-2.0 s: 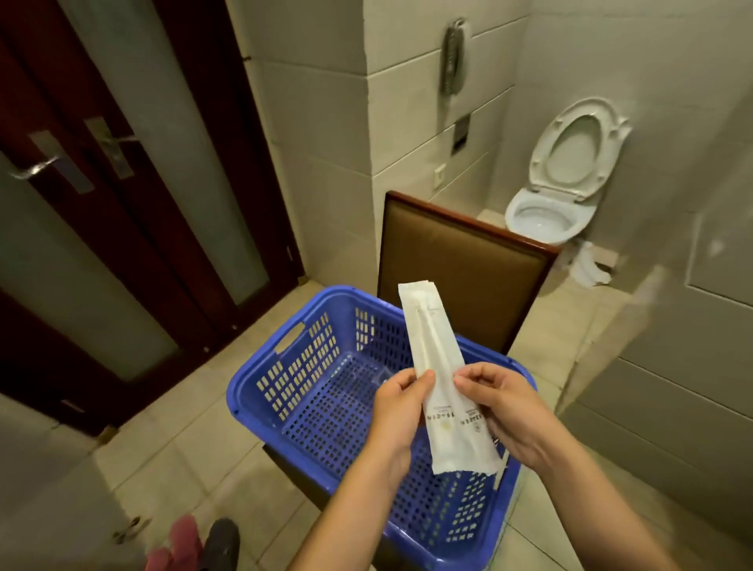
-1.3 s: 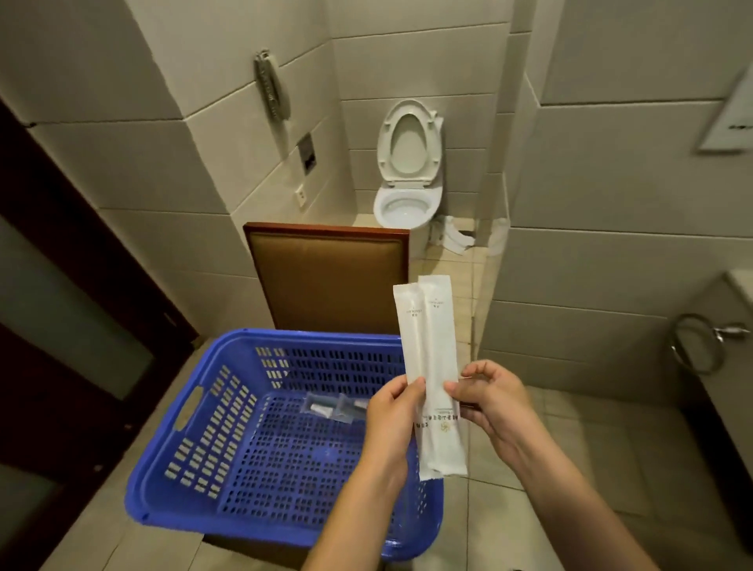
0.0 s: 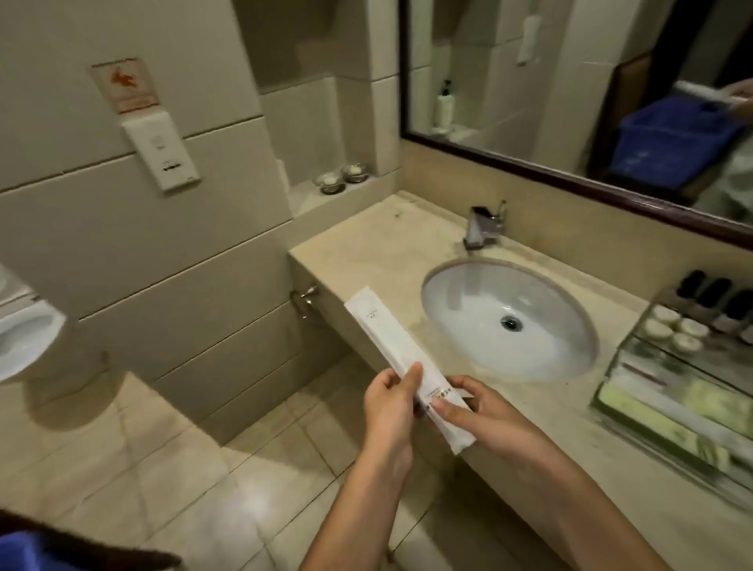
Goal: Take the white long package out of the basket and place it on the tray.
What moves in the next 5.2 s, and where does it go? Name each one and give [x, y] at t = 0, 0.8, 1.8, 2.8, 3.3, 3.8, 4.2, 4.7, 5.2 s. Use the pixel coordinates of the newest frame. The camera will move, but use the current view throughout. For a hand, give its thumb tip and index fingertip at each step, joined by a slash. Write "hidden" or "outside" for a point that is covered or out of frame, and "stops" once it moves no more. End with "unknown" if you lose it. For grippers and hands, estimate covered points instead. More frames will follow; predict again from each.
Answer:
long white packages: [408, 367] [613, 381] [690, 421] [677, 422] [674, 422] [693, 423] [709, 435] stops
small yellow packet: [720, 406] [720, 406] [720, 406] [720, 406] [720, 406] [720, 406] [727, 408] [726, 413] [734, 415]
left hand: [420, 367]/[424, 369] [562, 335]/[556, 326] [637, 380]/[627, 377] [650, 389]/[659, 380] [649, 391]/[653, 381] [710, 403]/[700, 377] [723, 397]/[712, 390] [721, 406]/[719, 392] [727, 405]/[722, 389]
right hand: [425, 402]/[428, 385] [675, 399]/[698, 401] outside [752, 483]/outside outside outside outside outside outside

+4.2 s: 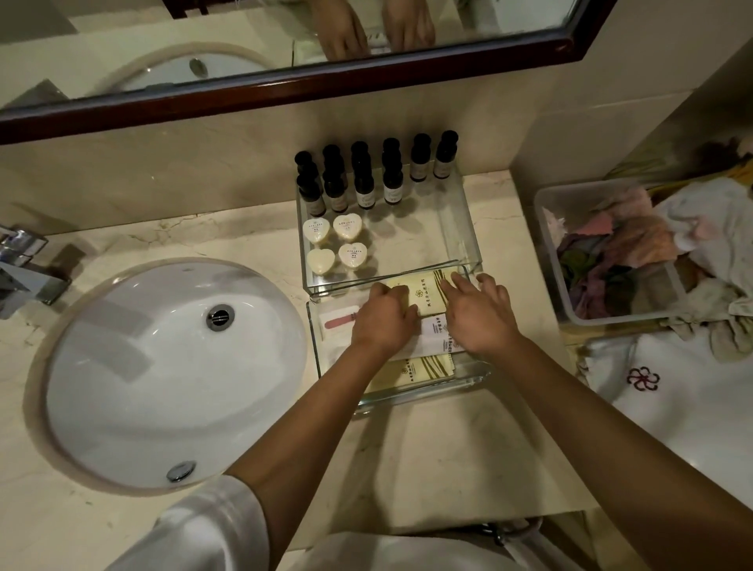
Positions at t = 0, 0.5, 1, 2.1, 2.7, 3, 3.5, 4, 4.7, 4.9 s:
long white packages: [426, 339] [426, 339] [426, 339] [423, 337] [408, 339] [407, 340] [408, 333] [409, 335] [417, 332] [417, 332]
left hand: [413, 301]/[404, 288] [418, 308]/[409, 284] [420, 306]/[409, 282] [417, 312]/[404, 286] [380, 367]/[384, 323] [377, 362]/[382, 326] [374, 351]/[371, 332] [378, 352]/[380, 323] [412, 346]/[408, 315] [408, 348]/[407, 313]
right hand: [451, 307]/[442, 272] [460, 303]/[447, 265] [466, 301]/[458, 277] [453, 299]/[457, 288] [478, 361]/[460, 320] [469, 343]/[462, 323] [459, 327]/[451, 305] [448, 337]/[447, 304] [450, 330]/[455, 305] [451, 340]/[458, 315]

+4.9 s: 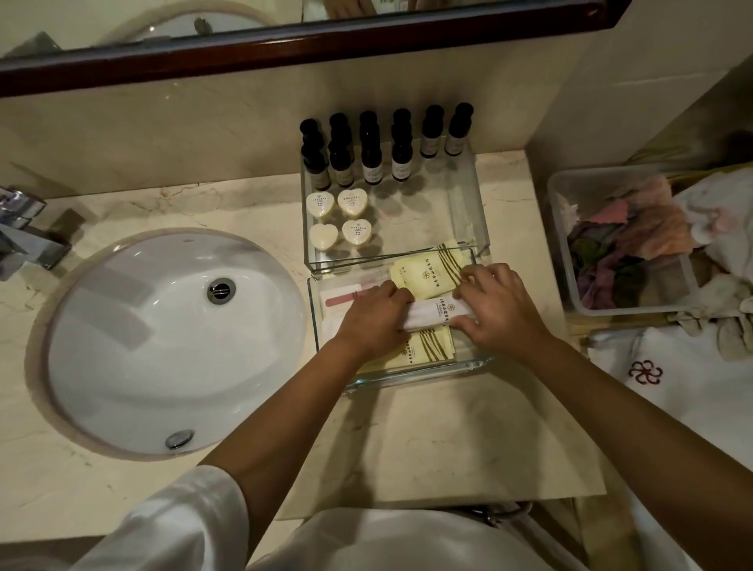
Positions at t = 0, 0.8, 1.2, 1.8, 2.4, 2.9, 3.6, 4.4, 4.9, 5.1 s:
long white packages: [419, 314] [429, 311] [430, 311] [436, 309] [425, 313] [422, 314] [422, 314] [414, 313] [413, 313] [409, 316]
left hand: [408, 330]/[409, 295] [428, 326]/[423, 278] [434, 329]/[426, 275] [435, 326]/[432, 271] [421, 335]/[418, 274] [424, 276]/[396, 257] [436, 276]/[405, 255] [403, 337]/[398, 300] [395, 335]/[393, 289] [377, 343]/[376, 291]
right hand: [453, 324]/[461, 298] [447, 324]/[455, 279] [440, 319]/[445, 272] [447, 317]/[444, 263] [456, 328]/[454, 268] [448, 270]/[465, 257] [444, 261]/[463, 254] [451, 320]/[444, 286] [458, 317]/[447, 281] [458, 312]/[445, 275]

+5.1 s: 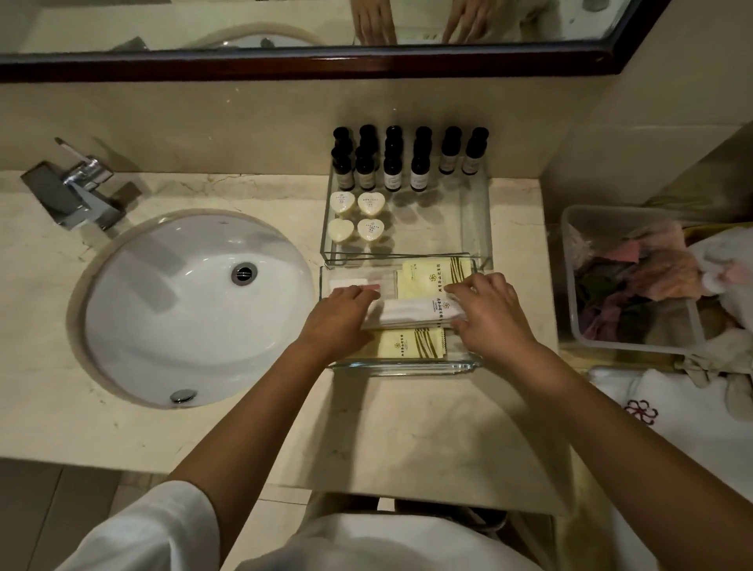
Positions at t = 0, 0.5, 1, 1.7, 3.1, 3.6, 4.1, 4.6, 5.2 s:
long white packages: [406, 311] [376, 223] stops
clear drawer tray: [400, 314] [400, 314] [400, 314] [400, 314] [400, 314] [400, 314] [400, 314] [406, 299] [407, 279]
left hand: [373, 330]/[379, 284] [231, 401]/[222, 361] outside outside [307, 382]/[301, 356] [328, 323]/[307, 311] [337, 296]/[330, 287] [347, 273]/[336, 262] [361, 267]/[343, 268]
right hand: [452, 312]/[444, 277] [347, 330]/[334, 293] outside outside [490, 377]/[498, 348] [477, 337]/[492, 333] [467, 293]/[464, 300] [474, 279]/[474, 280] [466, 267]/[469, 264]

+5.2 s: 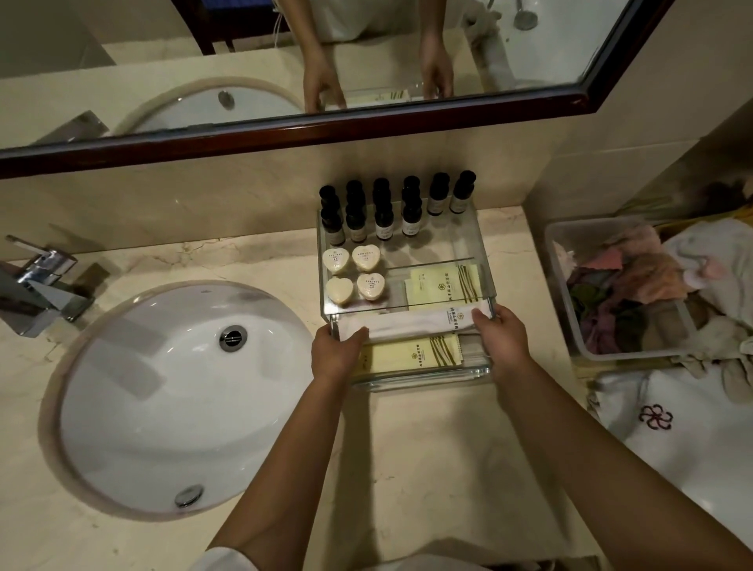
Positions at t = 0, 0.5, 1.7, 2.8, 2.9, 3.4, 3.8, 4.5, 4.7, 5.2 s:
clear drawer tray: [412, 326] [411, 318] [409, 311] [408, 308] [408, 308] [406, 300] [406, 293] [405, 286] stops
left hand: [367, 326]/[346, 327] [361, 319]/[340, 327] [361, 311]/[336, 322] [378, 317]/[334, 330] [378, 316]/[333, 330] [375, 310]/[332, 326] [366, 310]/[337, 326] [355, 337]/[356, 339] [340, 337]/[331, 333] [349, 334]/[312, 319]
right hand: [473, 309]/[473, 304] [467, 307]/[465, 307] [469, 298]/[477, 303] [450, 302]/[473, 307] [448, 306]/[470, 307] [446, 296]/[470, 304] [449, 296]/[479, 306] [473, 326]/[470, 317] [471, 324]/[483, 314] [466, 320]/[501, 297]

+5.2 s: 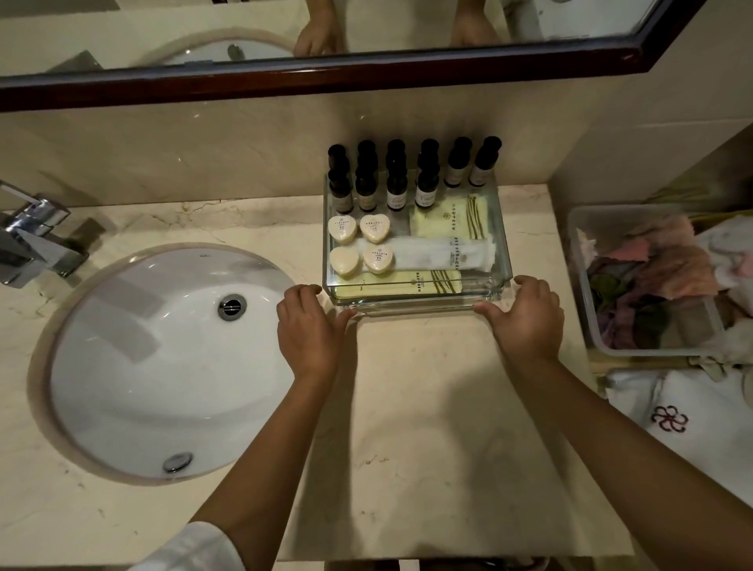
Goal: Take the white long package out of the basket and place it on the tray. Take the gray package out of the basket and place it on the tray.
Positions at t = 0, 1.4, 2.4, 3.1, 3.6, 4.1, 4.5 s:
left hand: [351, 308]/[314, 290] [295, 333]/[270, 325] unknown
right hand: [478, 301]/[518, 279] [474, 253]/[487, 234] unknown

